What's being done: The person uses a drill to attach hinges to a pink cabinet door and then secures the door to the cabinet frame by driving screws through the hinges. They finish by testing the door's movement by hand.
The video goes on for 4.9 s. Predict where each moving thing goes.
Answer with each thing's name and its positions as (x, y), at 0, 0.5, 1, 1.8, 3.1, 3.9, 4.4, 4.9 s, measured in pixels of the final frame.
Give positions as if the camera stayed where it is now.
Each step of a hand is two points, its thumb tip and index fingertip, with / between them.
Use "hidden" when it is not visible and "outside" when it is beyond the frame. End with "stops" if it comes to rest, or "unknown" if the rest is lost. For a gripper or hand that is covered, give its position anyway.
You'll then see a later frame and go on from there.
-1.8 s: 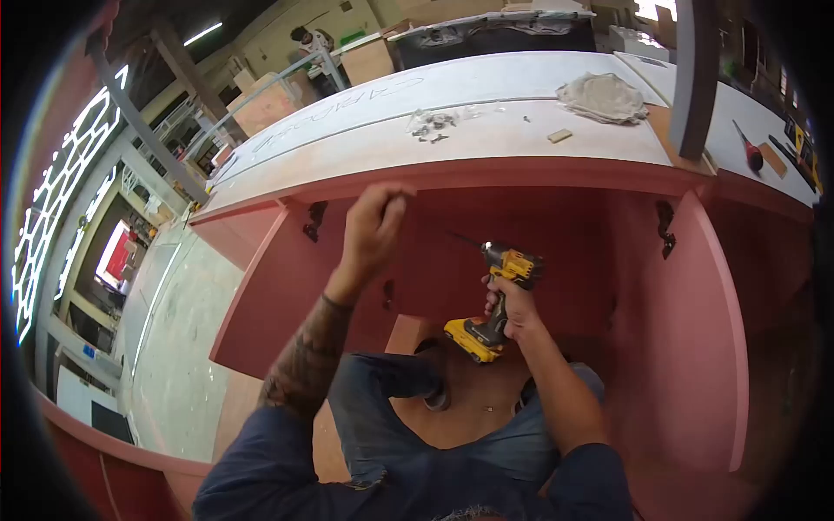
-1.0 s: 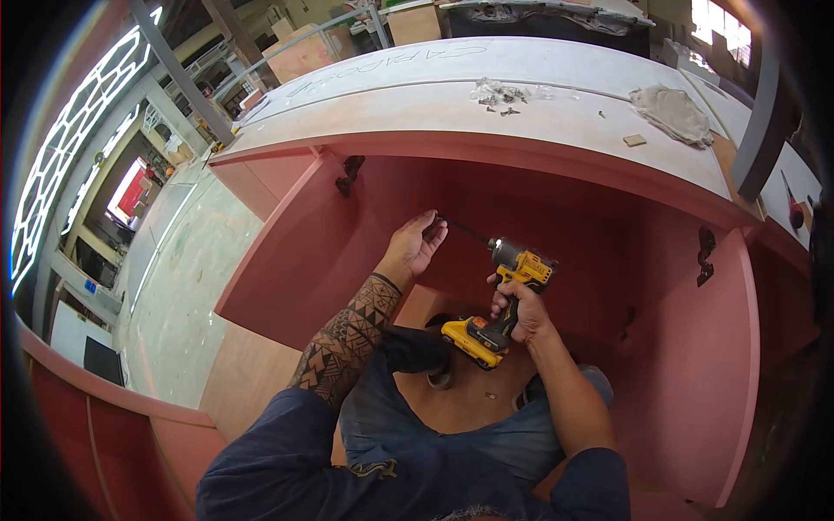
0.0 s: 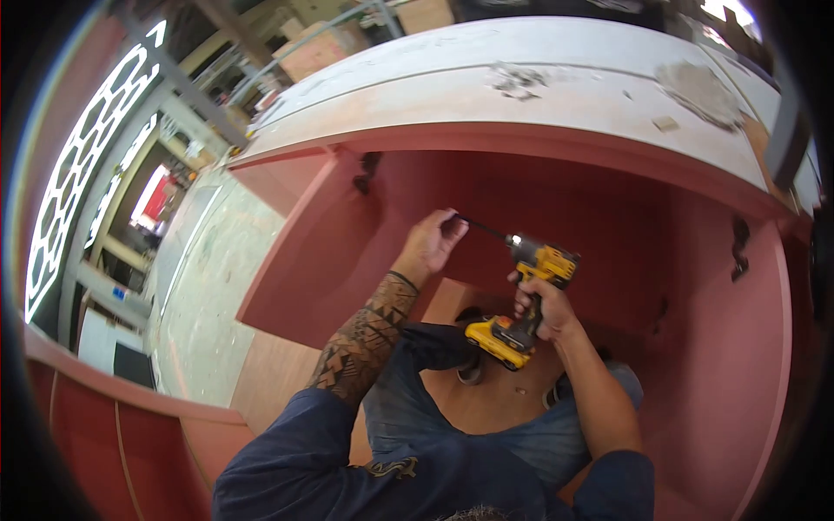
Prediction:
yellow and black cordless drill: (536, 288) (541, 289) (532, 276) (518, 254) (465, 234) (463, 231) stops
small metal screw: (457, 216) (453, 205) (451, 213) (449, 225) (398, 192) stops
left hand: (447, 211)/(449, 212) (448, 223)/(427, 204) (486, 514)/(412, 252) outside/(253, 389) (382, 107)/(366, 93) (388, 106)/(369, 94) stops
right hand: (525, 284)/(515, 279) (531, 282)/(520, 275) (534, 283)/(521, 276) (518, 287)/(507, 280) (457, 234)/(452, 230) (454, 230)/(450, 225) stops

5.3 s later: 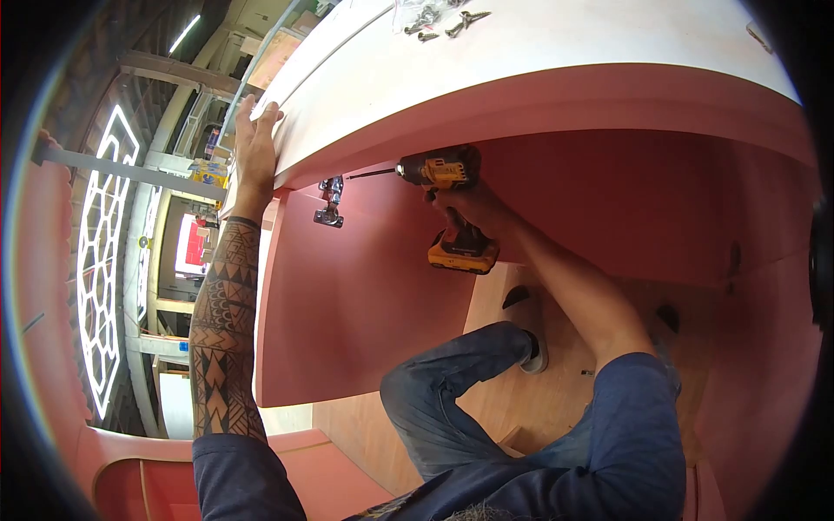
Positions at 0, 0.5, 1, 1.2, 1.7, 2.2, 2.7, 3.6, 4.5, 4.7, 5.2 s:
yellow and black cordless drill: (450, 197) (443, 206) (440, 207) (438, 206) (438, 202) (434, 206) (434, 212) (607, 284) (581, 321) (561, 319) (551, 312)
small metal screw: outside outside outside outside outside outside outside hidden (408, 223) (390, 233) (375, 229)
right hand: (437, 200)/(431, 195) (426, 211)/(425, 207) (425, 214)/(418, 203) (424, 214)/(418, 203) (421, 207)/(422, 202) (415, 210)/(414, 202) (419, 215)/(417, 210) (585, 285)/(582, 275) (562, 328)/(543, 313) (540, 327)/(523, 313) (530, 319)/(511, 303)

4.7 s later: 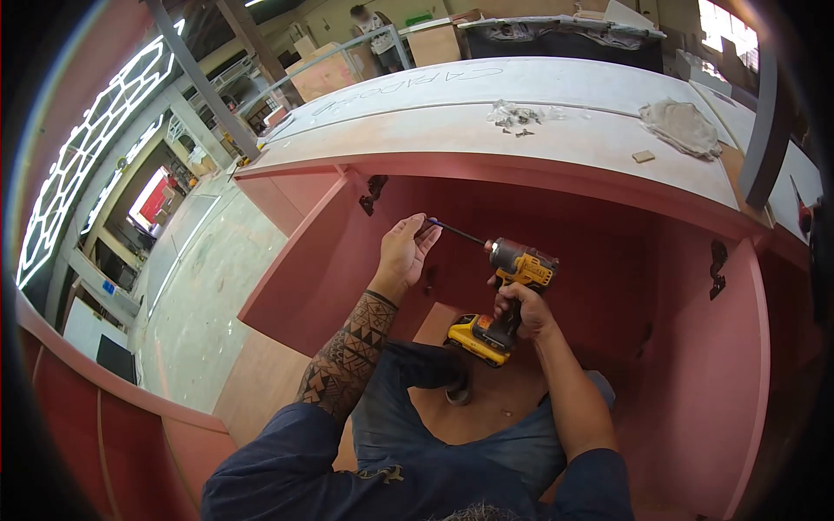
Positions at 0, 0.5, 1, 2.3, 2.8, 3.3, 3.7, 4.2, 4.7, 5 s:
yellow and black cordless drill: (516, 288) (510, 284) (465, 237) (440, 225) (437, 220) (436, 217) (449, 221) stops
small metal screw: (427, 219) (420, 212) (398, 181) (381, 186) (381, 185) (380, 183) hidden hidden hidden hidden
left hand: (417, 215)/(421, 216) (413, 210)/(422, 211) (379, 122)/(352, 103) (383, 119)/(357, 105) (388, 120)/(358, 107) (382, 121)/(356, 107) (379, 121)/(356, 104) unknown
right hand: (504, 289)/(493, 282) (498, 284)/(488, 276) (457, 235)/(451, 230) (430, 222)/(427, 216) (427, 219)/(425, 214) (426, 215)/(426, 210) (437, 214)/(437, 214) stops

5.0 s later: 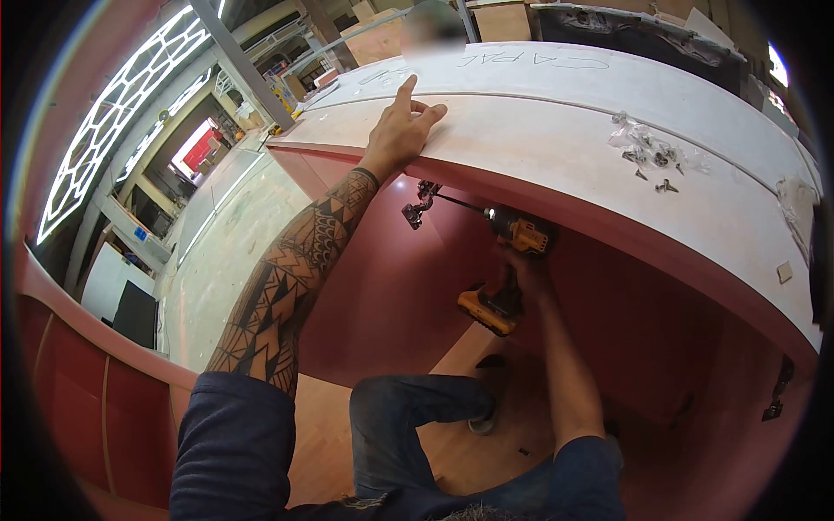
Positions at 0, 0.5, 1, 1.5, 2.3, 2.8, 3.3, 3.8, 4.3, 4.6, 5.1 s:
yellow and black cordless drill: (513, 259) (525, 275) (523, 331) (520, 333) (519, 335) (517, 338) (517, 335) (518, 335) (519, 338) (531, 347) (649, 422)
left hand: (443, 110)/(411, 81) (443, 108)/(412, 84) (444, 107)/(417, 81) (447, 104)/(421, 79) (456, 107)/(427, 84) (450, 103)/(422, 83) (449, 104)/(421, 82) (452, 105)/(425, 84) (448, 101)/(423, 78) (443, 120)/(417, 94) (298, 247)/(287, 211)
right hand: (498, 248)/(498, 244) (516, 267)/(515, 262) (518, 320)/(516, 323) (514, 323)/(511, 326) (514, 325)/(511, 330) (511, 329)/(508, 332) (513, 325)/(508, 327) (514, 325)/(510, 328) (515, 328)/(509, 330) (522, 336)/(522, 341) (636, 409)/(643, 396)

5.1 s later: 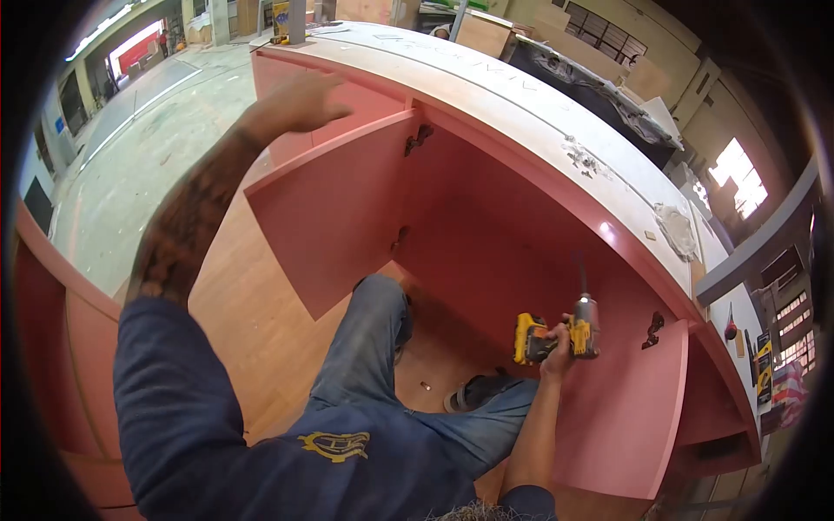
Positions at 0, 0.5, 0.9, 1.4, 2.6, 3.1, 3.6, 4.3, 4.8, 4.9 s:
yellow and black cordless drill: (568, 336) (571, 366) (561, 385) (558, 381) (526, 341) (521, 343) (526, 351) stops
pink cabinet door: (336, 208) (375, 207) (408, 216) (439, 216) (473, 210) (470, 206) (458, 200) (467, 206) stops
left hand: (346, 111)/(339, 82) (384, 262)/(376, 225) (487, 275)/(472, 235) (526, 263)/(532, 213) (491, 282)/(498, 239) (494, 267)/(495, 224) (533, 227)/(535, 182) (540, 226)/(553, 193) (537, 258)/(552, 211) (510, 302)/(529, 262)
right hand: (558, 324)/(562, 316) (575, 353)/(578, 350) (562, 375)/(567, 371) (562, 368)/(565, 367) (529, 330)/(525, 329) (522, 333)/(517, 336) (528, 337)/(525, 340) (535, 339)/(533, 344) (532, 338)/(531, 343) (526, 340)/(527, 343)

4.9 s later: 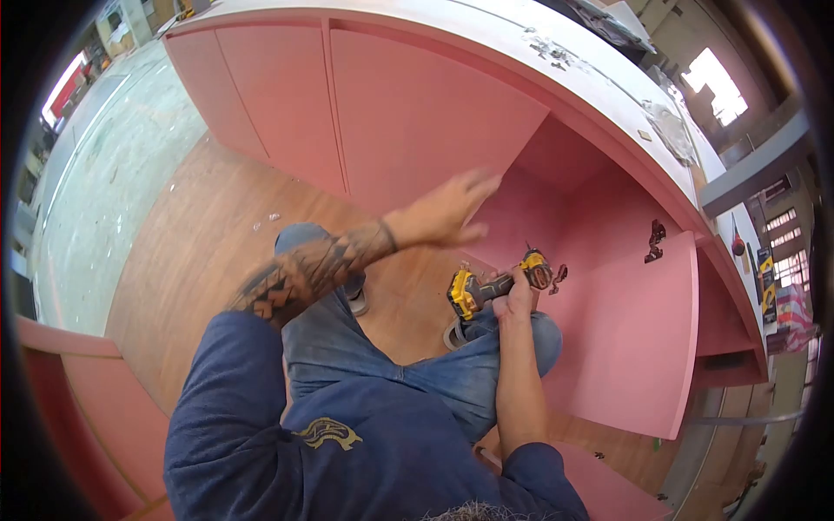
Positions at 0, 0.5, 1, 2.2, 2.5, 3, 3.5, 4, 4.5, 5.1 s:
yellow and black cordless drill: (513, 277) (416, 262) (398, 219) (322, 204) (318, 203) (321, 202) (320, 199) (332, 192) (337, 183) (325, 178)
pink cabinet door: (625, 336) (625, 336) (627, 337) (577, 224) (583, 222) (584, 225) (552, 194) stops
left hand: (481, 230)/(496, 178) (429, 280)/(439, 272) (411, 232)/(417, 224) (330, 213)/(344, 197) (329, 211)/(341, 193) (331, 209)/(343, 192) (327, 203)/(346, 186) (338, 198)/(352, 190) (344, 191)/(355, 183) (334, 187)/(343, 170)
right hand: (510, 267)/(512, 270) (486, 307)/(497, 281) (678, 410)/(689, 406) (529, 151)/(570, 119) (529, 148)/(570, 118) (533, 131)/(557, 111) (498, 116)/(509, 96) (474, 74)/(493, 62) (482, 78)/(493, 64) (479, 92)/(494, 59)

